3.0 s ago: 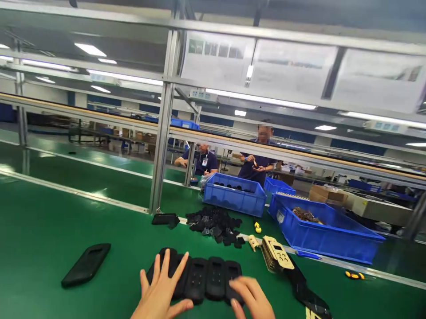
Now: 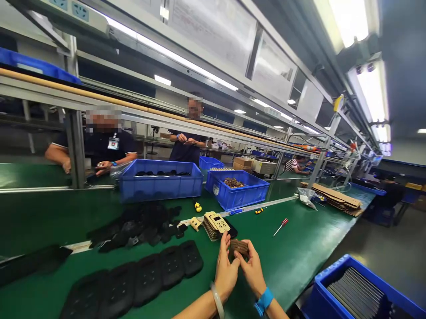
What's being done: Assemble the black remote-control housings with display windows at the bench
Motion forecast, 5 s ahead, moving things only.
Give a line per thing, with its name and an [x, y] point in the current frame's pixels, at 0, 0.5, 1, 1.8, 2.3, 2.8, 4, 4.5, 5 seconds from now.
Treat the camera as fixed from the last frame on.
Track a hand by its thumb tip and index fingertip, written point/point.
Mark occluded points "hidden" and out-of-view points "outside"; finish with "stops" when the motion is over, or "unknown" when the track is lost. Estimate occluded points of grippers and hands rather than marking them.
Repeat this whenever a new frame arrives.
bunch of tan-backed faceplates: [238, 250] [239, 240] [214, 222] [211, 220] [216, 222] stops
tan backing paper: hidden hidden hidden hidden hidden hidden hidden [179, 270] [72, 267]
left hand: [236, 259]/[225, 234] [238, 261]/[230, 236] [179, 266]/[171, 248] [156, 270]/[152, 255] [155, 269]/[151, 255] [156, 274]/[158, 258] [171, 292]/[159, 306] [163, 271]/[154, 282] [84, 273]/[98, 260]
right hand: [235, 250]/[237, 244] [238, 230]/[239, 223] [214, 226]/[220, 213] [209, 220]/[213, 214] [209, 210]/[212, 206] [211, 224]/[213, 219] unknown

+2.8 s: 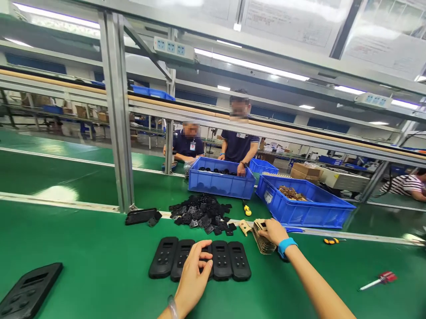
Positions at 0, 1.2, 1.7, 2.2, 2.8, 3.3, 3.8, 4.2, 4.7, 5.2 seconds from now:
black remote housing: [239, 261] [239, 261] [239, 261] [239, 261] [247, 263] [248, 261] [239, 268] [234, 273] [239, 277] [239, 277]
black adhesive faceplate: hidden hidden hidden hidden [270, 247] [265, 250] [261, 258] [244, 270] [239, 279] [239, 279]
tan backing paper: hidden hidden [228, 266] [162, 225] [157, 228] stops
left hand: [210, 259]/[212, 245] [223, 285]/[211, 289] [216, 260]/[208, 265] [168, 233]/[175, 228] [244, 286]/[242, 239] [246, 273]/[235, 235] [231, 260]/[234, 251] [231, 262]/[238, 254] [231, 265]/[237, 257] [237, 268]/[239, 254]

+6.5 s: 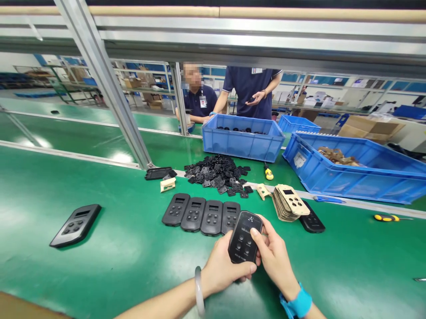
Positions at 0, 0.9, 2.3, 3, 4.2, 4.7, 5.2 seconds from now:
black remote housing: [244, 239] [259, 231] [263, 228] stops
black adhesive faceplate: [245, 237] [259, 229] [263, 227] stops
black adhesive faceplate: hidden hidden [288, 199] [244, 245] [237, 259] [237, 258] [232, 240]
tan backing paper: hidden hidden [288, 199] hidden [236, 257] [235, 256] [228, 237]
left hand: [258, 267]/[249, 240] [253, 252]/[243, 224] [244, 230]/[241, 224] [242, 239]/[236, 240] [234, 230]/[238, 232] [234, 231]/[236, 234] unknown
right hand: [252, 228]/[252, 216] [261, 219]/[260, 212] [298, 212]/[292, 208] [239, 261]/[236, 228] [248, 273]/[226, 240] [245, 286]/[225, 256] [230, 273]/[220, 238]

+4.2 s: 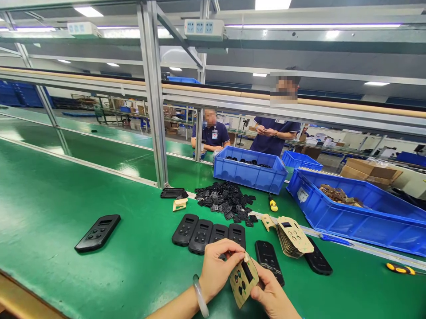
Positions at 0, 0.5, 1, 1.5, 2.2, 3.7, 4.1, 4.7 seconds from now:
black remote housing: [236, 237] [236, 237] [236, 237] [236, 237] [236, 237] [239, 242] [255, 256] [248, 262]
black adhesive faceplate: [244, 280] [244, 280] [239, 265] [246, 266] [321, 248] [306, 250] [282, 262] [283, 265]
tan backing paper: [243, 280] [242, 280] [236, 263] [243, 264] [212, 205] [190, 207] stops
right hand: [255, 291]/[235, 260] [252, 304]/[232, 278] [237, 296]/[227, 262] [248, 281]/[237, 248] [346, 246]/[318, 232] [327, 245]/[301, 230] [297, 246]/[276, 230] [282, 248]/[274, 232]

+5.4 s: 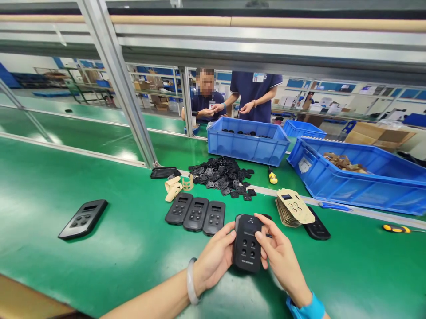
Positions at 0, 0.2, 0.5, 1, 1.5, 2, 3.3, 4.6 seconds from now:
black remote housing: [247, 244] [247, 244] [246, 244] [246, 244] [245, 247] [246, 240] [250, 228] [271, 243]
black adhesive faceplate: [248, 242] [247, 243] [247, 243] [247, 244] [246, 245] [247, 238] [251, 228] [272, 243]
left hand: [240, 231]/[244, 223] [241, 231]/[243, 224] [241, 232]/[244, 224] [246, 240]/[246, 222] [253, 252]/[249, 226] [262, 268]/[253, 247] [258, 271]/[254, 231] [241, 225]/[240, 217]
right hand: [257, 232]/[256, 215] [257, 231]/[255, 215] [255, 232]/[254, 215] [253, 234]/[256, 214] [252, 235]/[252, 220] [254, 231]/[256, 216] [250, 241]/[251, 216] [278, 219]/[271, 214]

